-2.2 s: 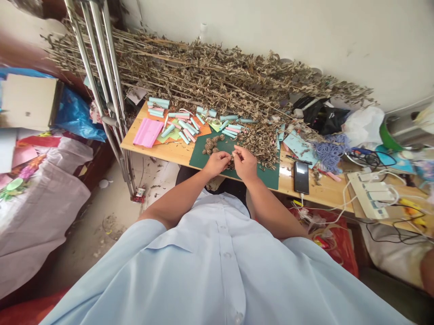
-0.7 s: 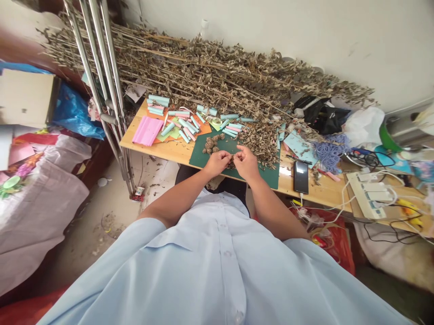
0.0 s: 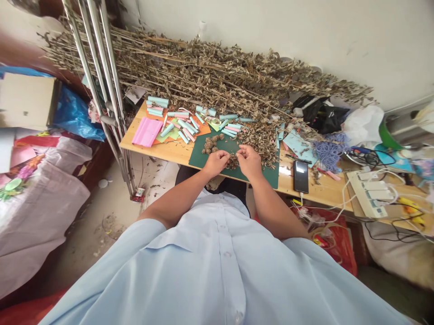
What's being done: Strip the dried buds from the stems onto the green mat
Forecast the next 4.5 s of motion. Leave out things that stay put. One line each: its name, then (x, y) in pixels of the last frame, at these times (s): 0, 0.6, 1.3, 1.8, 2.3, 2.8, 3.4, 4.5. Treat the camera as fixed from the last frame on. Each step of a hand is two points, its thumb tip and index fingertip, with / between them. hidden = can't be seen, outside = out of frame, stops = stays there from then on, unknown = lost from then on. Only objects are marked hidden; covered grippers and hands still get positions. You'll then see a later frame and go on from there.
right hand: (238, 154)/(239, 146) (234, 155)/(234, 147) (236, 152)/(238, 145) (233, 154)/(235, 149) (234, 154)/(236, 149) (231, 173)/(228, 168) (229, 163)/(226, 153) (235, 158)/(236, 150)

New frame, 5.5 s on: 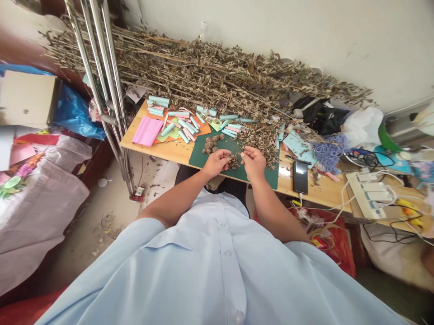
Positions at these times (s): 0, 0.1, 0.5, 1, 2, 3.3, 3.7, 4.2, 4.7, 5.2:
short dried herb sprig: (236, 155) (235, 155) (233, 157) (234, 158) (231, 157) (232, 156) (234, 155) (232, 157) (234, 157) (229, 165)
right hand: (242, 153)/(245, 148) (240, 155)/(242, 149) (235, 157)/(237, 151) (236, 157)/(238, 150) (232, 157)/(232, 153) (235, 156)/(236, 150) (237, 154)/(239, 149) (236, 155)/(237, 149) (238, 155)/(237, 153) (237, 174)/(231, 172)

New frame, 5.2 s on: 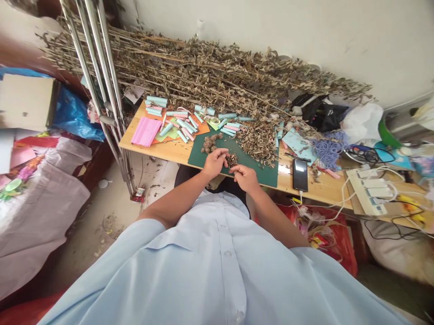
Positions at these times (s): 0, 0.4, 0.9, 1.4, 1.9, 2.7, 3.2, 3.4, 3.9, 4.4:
short dried herb sprig: (228, 164) (227, 163) (232, 168) (276, 149) hidden hidden hidden hidden hidden hidden
dried herb sprig with buds: hidden hidden hidden hidden hidden (281, 141) (243, 152) (234, 156) stops
left hand: (226, 155)/(229, 152) (226, 155)/(227, 154) (229, 157)/(229, 156) (231, 158)/(230, 158) (231, 159)/(230, 158) (231, 159)/(230, 158) (233, 159)/(232, 154) (235, 162)/(233, 154) (233, 159)/(231, 161) (234, 161)/(230, 163)
right hand: (236, 173)/(230, 171) (235, 170)/(229, 165) (238, 172)/(232, 170) (275, 152)/(272, 149) (265, 149)/(262, 147) (285, 139)/(283, 140) (252, 150)/(251, 152) (238, 156)/(237, 157) (240, 154)/(240, 156) (240, 152)/(240, 154)

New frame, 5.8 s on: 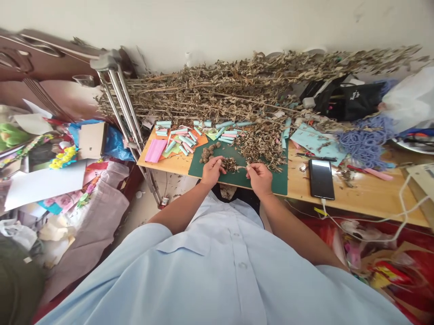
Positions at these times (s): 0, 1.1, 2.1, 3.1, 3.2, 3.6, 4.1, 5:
left hand: (222, 160)/(225, 158) (234, 169)/(231, 170) (220, 169)/(220, 166) (220, 164)/(222, 165) (219, 164)/(221, 165) (222, 165)/(221, 168) (225, 168)/(223, 172) (224, 168)/(223, 171)
right hand: (248, 166)/(249, 168) (246, 168)/(244, 170) (241, 171)/(240, 171) (241, 170)/(241, 171) (241, 171)/(241, 172) (243, 169)/(242, 170) (252, 172)/(252, 170) (233, 163)/(234, 161)

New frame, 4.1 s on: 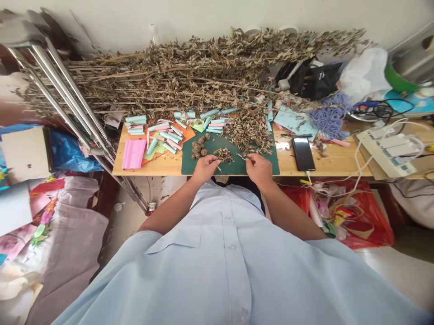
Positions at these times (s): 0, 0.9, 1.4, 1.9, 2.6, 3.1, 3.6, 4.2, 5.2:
dried herb sprig with buds: (232, 160) (222, 157) stops
right hand: (247, 160)/(245, 157) (227, 154)/(227, 151) (224, 158)/(223, 154) (225, 158)/(224, 152) (223, 158)/(222, 152) (225, 156)/(225, 151) (224, 158)/(222, 151) stops

